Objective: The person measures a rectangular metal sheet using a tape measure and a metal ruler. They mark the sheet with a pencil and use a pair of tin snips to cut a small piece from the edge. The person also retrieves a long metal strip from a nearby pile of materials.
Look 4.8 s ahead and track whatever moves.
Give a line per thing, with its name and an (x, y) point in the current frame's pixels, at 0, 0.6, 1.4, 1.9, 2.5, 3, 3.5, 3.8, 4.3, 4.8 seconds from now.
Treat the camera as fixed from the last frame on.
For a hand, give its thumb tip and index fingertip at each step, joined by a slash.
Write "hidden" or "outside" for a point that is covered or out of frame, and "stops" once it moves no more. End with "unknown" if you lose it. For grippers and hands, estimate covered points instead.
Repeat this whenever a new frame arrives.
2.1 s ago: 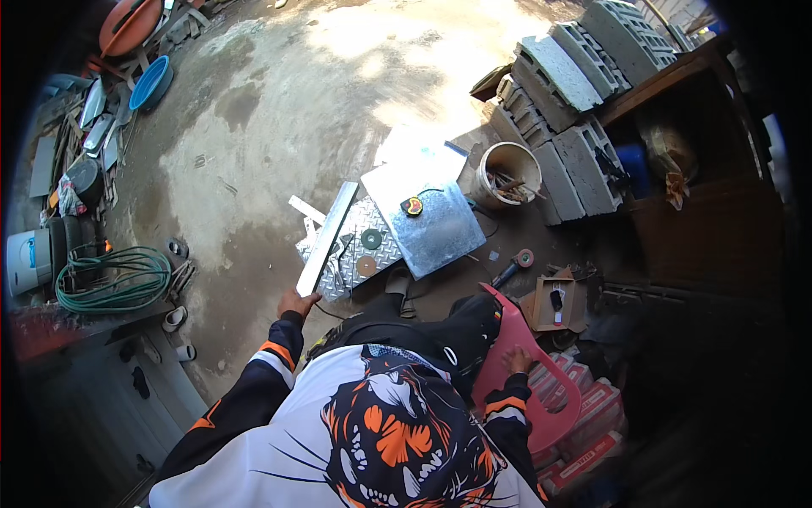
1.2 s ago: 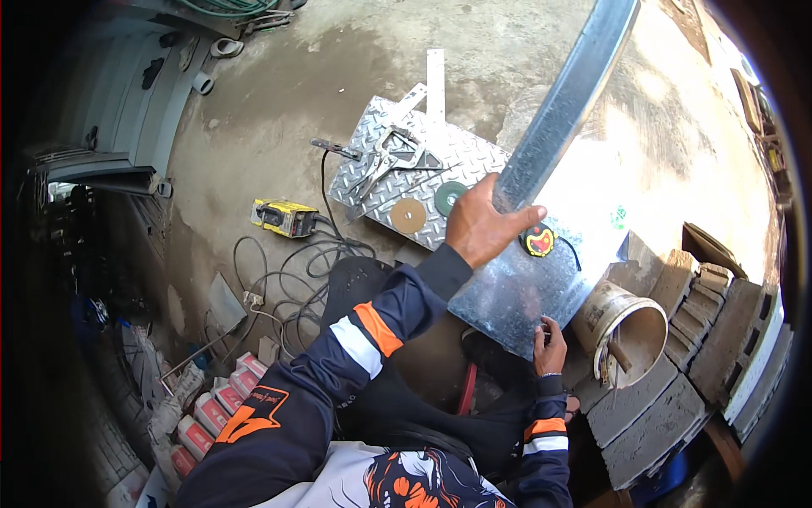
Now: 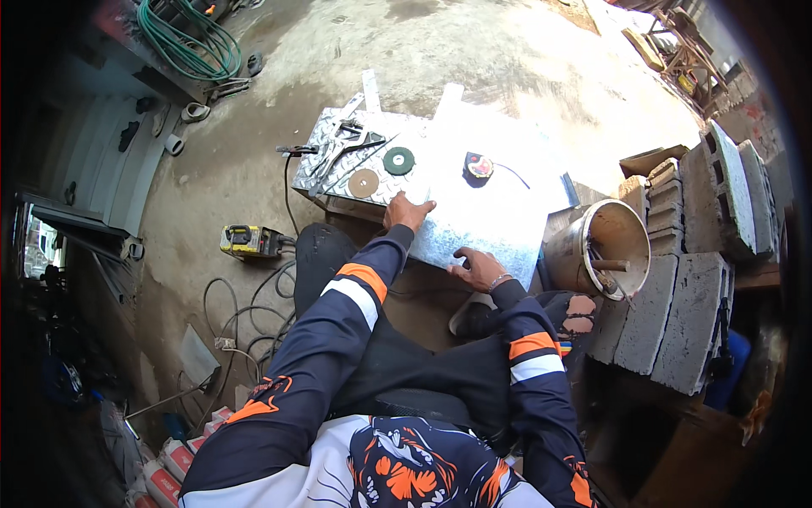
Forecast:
long rectangular metal tube: (426, 165) (437, 170) (435, 168) (436, 164) (430, 168) (427, 186) stops
yellow and black tape measure: (478, 168) (478, 168) (478, 168) (478, 168) (478, 168) (478, 168) (478, 170) (440, 237) (463, 263) (476, 268)
left hand: (434, 205)/(403, 197) (439, 204)/(419, 191) (439, 201)/(419, 191) (439, 201)/(418, 189) (435, 217)/(404, 198) (412, 222)/(403, 215) (403, 201)/(405, 200) (431, 236)/(437, 242) (396, 246)/(397, 245) (400, 246)/(399, 248)
right hand: (448, 269)/(458, 256) (452, 264)/(461, 253) (460, 265)/(468, 255) (471, 264)/(480, 255) (489, 253)/(500, 245) (476, 190)/(495, 159) (467, 180)/(481, 160) (446, 243)/(447, 231) (448, 264)/(454, 256) (465, 259)/(466, 266)

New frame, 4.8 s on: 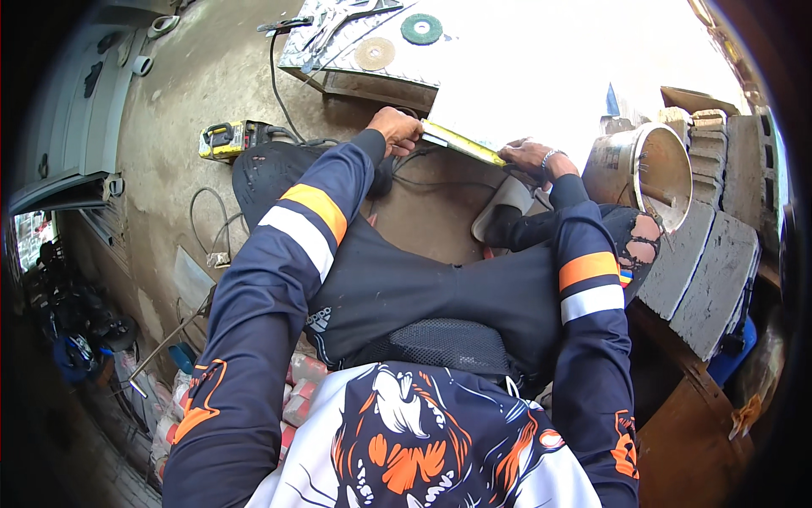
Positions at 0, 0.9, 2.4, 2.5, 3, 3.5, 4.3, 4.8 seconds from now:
yellow and black tape measure: (519, 164) (530, 166) (531, 166) (532, 166) (530, 164) (568, 140) (551, 124) outside
left hand: (423, 129)/(421, 131) (431, 130)/(430, 133) (423, 128)/(425, 132) (425, 128)/(427, 131) (421, 128)/(425, 134) (442, 92)/(434, 92) (556, 123)/(566, 117) (310, 5)/outside
right hand: (505, 151)/(503, 159) (515, 152)/(519, 156) (515, 156)/(515, 156) (521, 162)/(517, 158) (518, 149)/(514, 149) (545, 135)/(545, 114) (526, 156)/(565, 93) (534, 156)/(549, 125)

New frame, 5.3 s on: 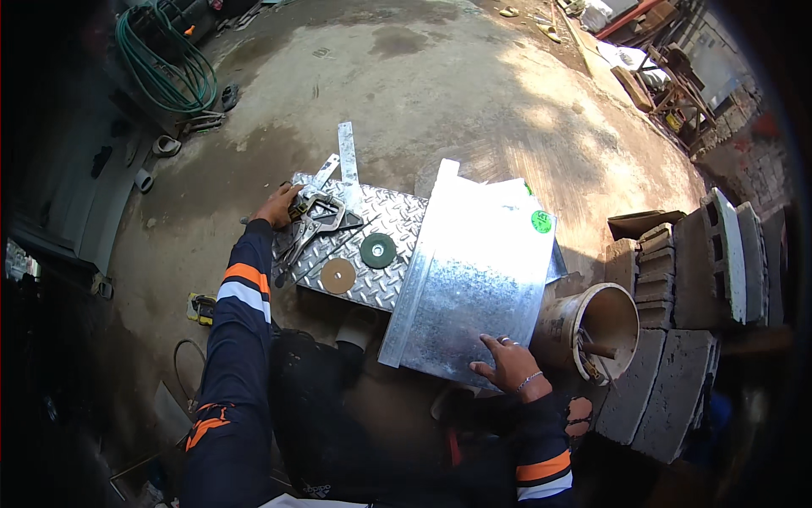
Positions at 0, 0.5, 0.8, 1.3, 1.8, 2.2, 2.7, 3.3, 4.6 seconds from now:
long rectangular metal tube: (420, 260) (420, 260) (420, 260) (430, 243) (438, 247) (432, 242) (371, 170) (297, 118) (297, 102)
left hand: (287, 217)/(301, 185) (388, 297)/(385, 264) (401, 332)/(381, 295) (419, 341)/(393, 310) (410, 342)/(391, 324) (403, 328)/(383, 317) (309, 319)/(292, 310) (134, 314)/(151, 312) (129, 195)/(135, 195)
right hand: (474, 365)/(486, 336) (494, 372)/(507, 346) (556, 393)/(557, 373) (524, 384)/(526, 375) (499, 374)/(504, 366) (505, 369)/(501, 367) (383, 326)/(382, 328) (249, 133)/(244, 145) (276, 126)/(278, 131)

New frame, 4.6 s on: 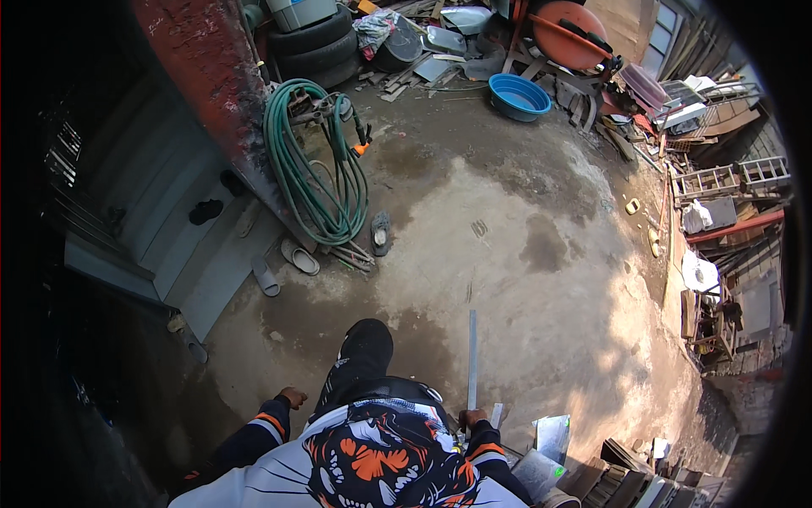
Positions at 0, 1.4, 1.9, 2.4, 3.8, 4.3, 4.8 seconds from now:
long rectangular metal tube: (473, 364) (544, 115) (537, 94) (548, 63) outside (528, 6) (526, 9)
left hand: (312, 403)/(313, 398) (435, 127)/(429, 132) (500, 44)/(490, 42) outside (530, 6)/(530, 4) outside outside
right hand: (468, 419)/(467, 422) (540, 135)/(544, 140) (536, 108)/(543, 115) (543, 71)/(549, 74) (530, 8)/(537, 5) (534, 17)/(540, 12) (540, 22)/(545, 18)

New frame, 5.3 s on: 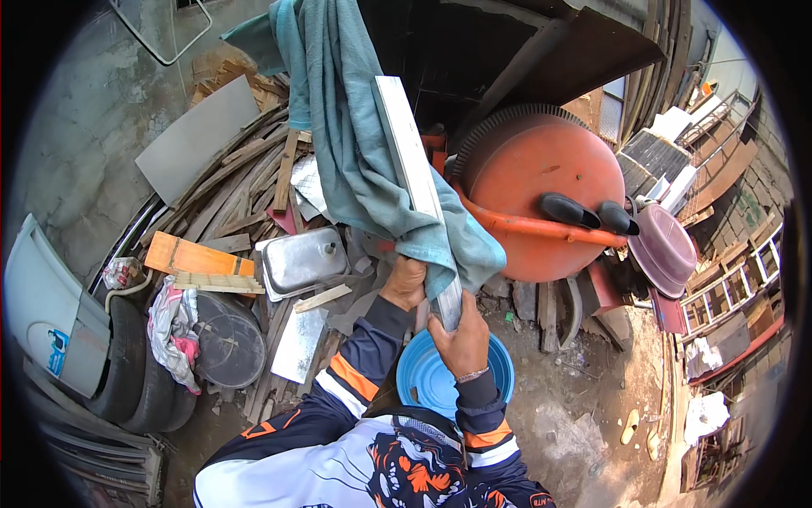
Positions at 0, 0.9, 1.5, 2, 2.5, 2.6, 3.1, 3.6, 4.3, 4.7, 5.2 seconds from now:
long rectangular metal tube: (420, 197) (429, 206) (448, 247) (561, 255) (388, 203) (385, 212) (457, 315) (431, 154) (521, 253) (420, 183) (496, 246)
teal towel: (362, 140) (339, 130) (358, 161) (331, 147) (348, 152) (336, 147) (340, 106) (367, 141) (348, 122) (345, 135) (324, 125)
left hand: (429, 241)/(439, 223) (435, 200)/(443, 197) (393, 270)/(408, 255) (324, 240)/(330, 210) (400, 241)/(408, 229) (386, 210)/(397, 203) (326, 120)/(352, 111) (434, 224)/(434, 206) (339, 186)/(360, 177) (402, 243)/(408, 221) (320, 264)/(342, 235)
right hand: (439, 321)/(467, 295) (404, 339)/(438, 309) (504, 223)/(497, 206) (601, 357)/(620, 343) (405, 293)/(418, 290) (405, 303)/(419, 297) (487, 429)/(501, 412) (427, 277)/(455, 270) (450, 384)/(481, 375) (390, 314)/(423, 268) (526, 247)/(525, 233)

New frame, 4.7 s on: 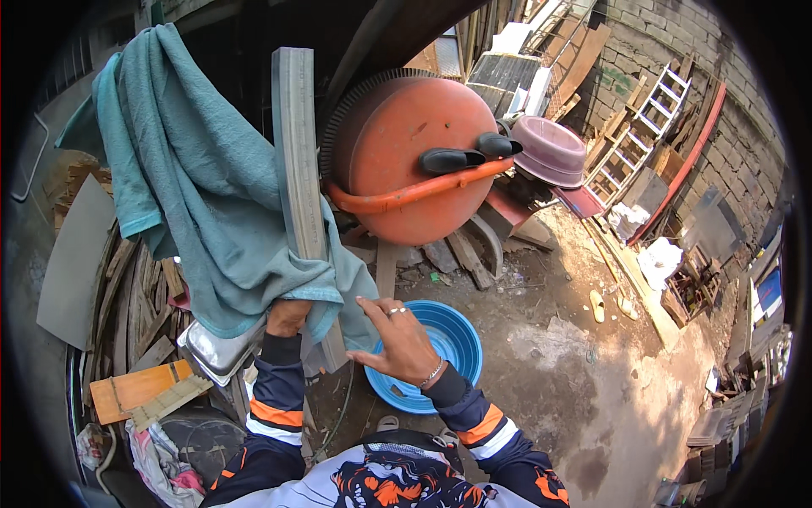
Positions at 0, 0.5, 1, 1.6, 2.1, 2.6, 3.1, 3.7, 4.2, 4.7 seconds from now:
long rectangular metal tube: (306, 210) (419, 239) (588, 427) (666, 480) (701, 486) outside outside hidden hidden hidden
teal towel: (209, 197) (183, 196) (184, 196) hidden hidden hidden hidden hidden hidden hidden
left hand: (319, 278)/(311, 253) (251, 340)/(255, 299) (315, 384)/(320, 390) (649, 504)/(642, 504) (691, 497)/(694, 487) outside outside unknown
right hand: (352, 353)/(358, 295) (448, 225)/(443, 213) (553, 477)/(564, 477) outside outside outside unknown

